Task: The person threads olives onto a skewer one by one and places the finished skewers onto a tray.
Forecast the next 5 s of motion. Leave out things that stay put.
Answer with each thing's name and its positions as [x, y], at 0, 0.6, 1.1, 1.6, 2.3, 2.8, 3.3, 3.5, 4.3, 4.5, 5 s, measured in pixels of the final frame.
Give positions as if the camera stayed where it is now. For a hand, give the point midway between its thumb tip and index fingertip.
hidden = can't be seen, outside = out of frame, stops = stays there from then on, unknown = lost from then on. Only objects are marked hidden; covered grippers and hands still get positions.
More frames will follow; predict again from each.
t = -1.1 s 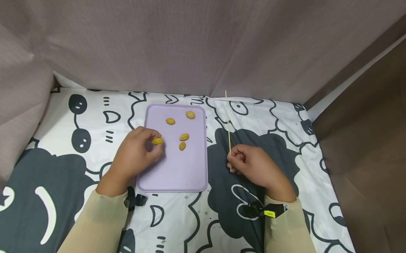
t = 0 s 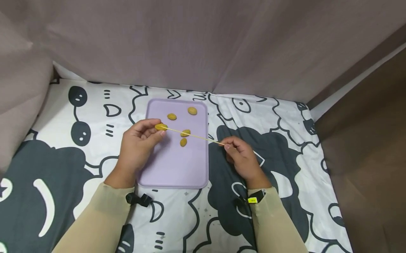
thin wooden skewer: [198, 137] [196, 136] [196, 137] [194, 138] [195, 141] [195, 141] [194, 141] [193, 140] [190, 141] stops
yellow-green olive: [161, 127] [155, 125] [154, 124] [153, 123] [156, 124] [158, 125] [159, 125] [159, 125] [162, 127] [163, 127] [165, 128]
left hand: [170, 127] [164, 125] [162, 122] [160, 122] [163, 125] [165, 126] [167, 126] [167, 126] [169, 129] [169, 130] [172, 132]
right hand: [230, 145] [231, 145] [228, 144] [223, 147] [221, 149] [220, 149] [219, 150] stops

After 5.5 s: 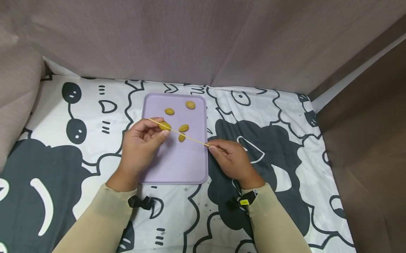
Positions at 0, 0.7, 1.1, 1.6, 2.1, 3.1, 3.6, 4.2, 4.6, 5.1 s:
yellow-green olive: [165, 126] [169, 128] [171, 130] [174, 132] [178, 133] [182, 136] [185, 138] [189, 140] [191, 143] [194, 145]
left hand: [171, 131] [176, 132] [179, 132] [181, 134] [184, 134] [189, 136] [192, 138] [196, 141] [198, 143] [201, 145]

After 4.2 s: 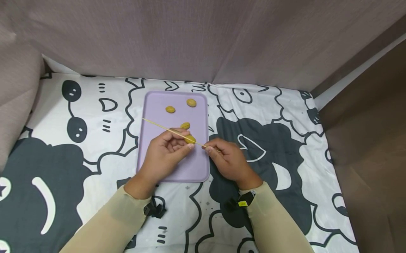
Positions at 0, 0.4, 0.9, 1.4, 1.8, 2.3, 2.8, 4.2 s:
thin wooden skewer: [183, 136] [182, 137] [181, 138] [178, 138] [177, 138] [177, 138] [173, 133] [200, 103]
yellow-green olive: [190, 139] [192, 142] [195, 143] [197, 145] [197, 146] [198, 147] [191, 140] [212, 126]
left hand: [197, 140] [199, 142] [202, 144] [204, 146] [205, 147] [205, 147] [199, 142] [192, 134]
right hand: [212, 149] [212, 150] [212, 150] [211, 151] [211, 152] [212, 153] [212, 148] [222, 134]

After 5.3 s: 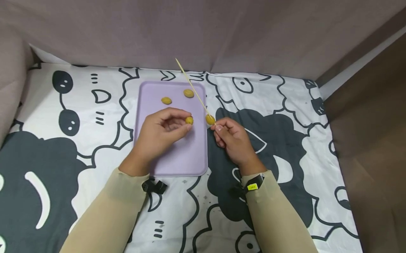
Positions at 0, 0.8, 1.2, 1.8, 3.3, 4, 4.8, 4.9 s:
thin wooden skewer: [198, 96] [189, 108] [183, 112] [181, 115] [179, 115] [181, 114] stops
yellow-green olive: [210, 119] [208, 123] [207, 126] stops
yellow-green olive: [189, 120] [164, 104] [145, 94] [139, 93] [138, 94] [146, 95] [154, 97] [155, 98]
left hand: [197, 122] [169, 101] [150, 92] [143, 92] [142, 92] [152, 93] [162, 97] [163, 98]

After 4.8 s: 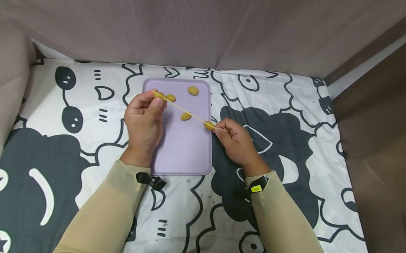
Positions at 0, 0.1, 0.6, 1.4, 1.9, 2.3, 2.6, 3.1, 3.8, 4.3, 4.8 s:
yellow-green olive: [159, 96] [160, 96] [165, 99] [169, 101] [171, 102] [173, 102] [175, 103] [178, 105] [183, 108] [186, 109] [189, 111]
left hand: [166, 95] [167, 96] [171, 99] [175, 101] [176, 103] [178, 103] [179, 106] [183, 108] [188, 109] [191, 112] [195, 115]

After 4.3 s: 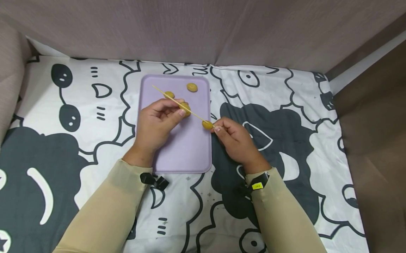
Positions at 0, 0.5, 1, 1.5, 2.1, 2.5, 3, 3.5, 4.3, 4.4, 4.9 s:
thin wooden skewer: [187, 110] [187, 110] [187, 111] [187, 112] [185, 114] [184, 113] [183, 111] [187, 102] stops
yellow-green olive: [185, 107] [188, 109] [192, 113] [195, 115] [198, 118] [199, 119] [198, 118] [202, 113] stops
left hand: [190, 110] [194, 112] [197, 115] [201, 117] [204, 119] [205, 120] [205, 119] [197, 112] stops

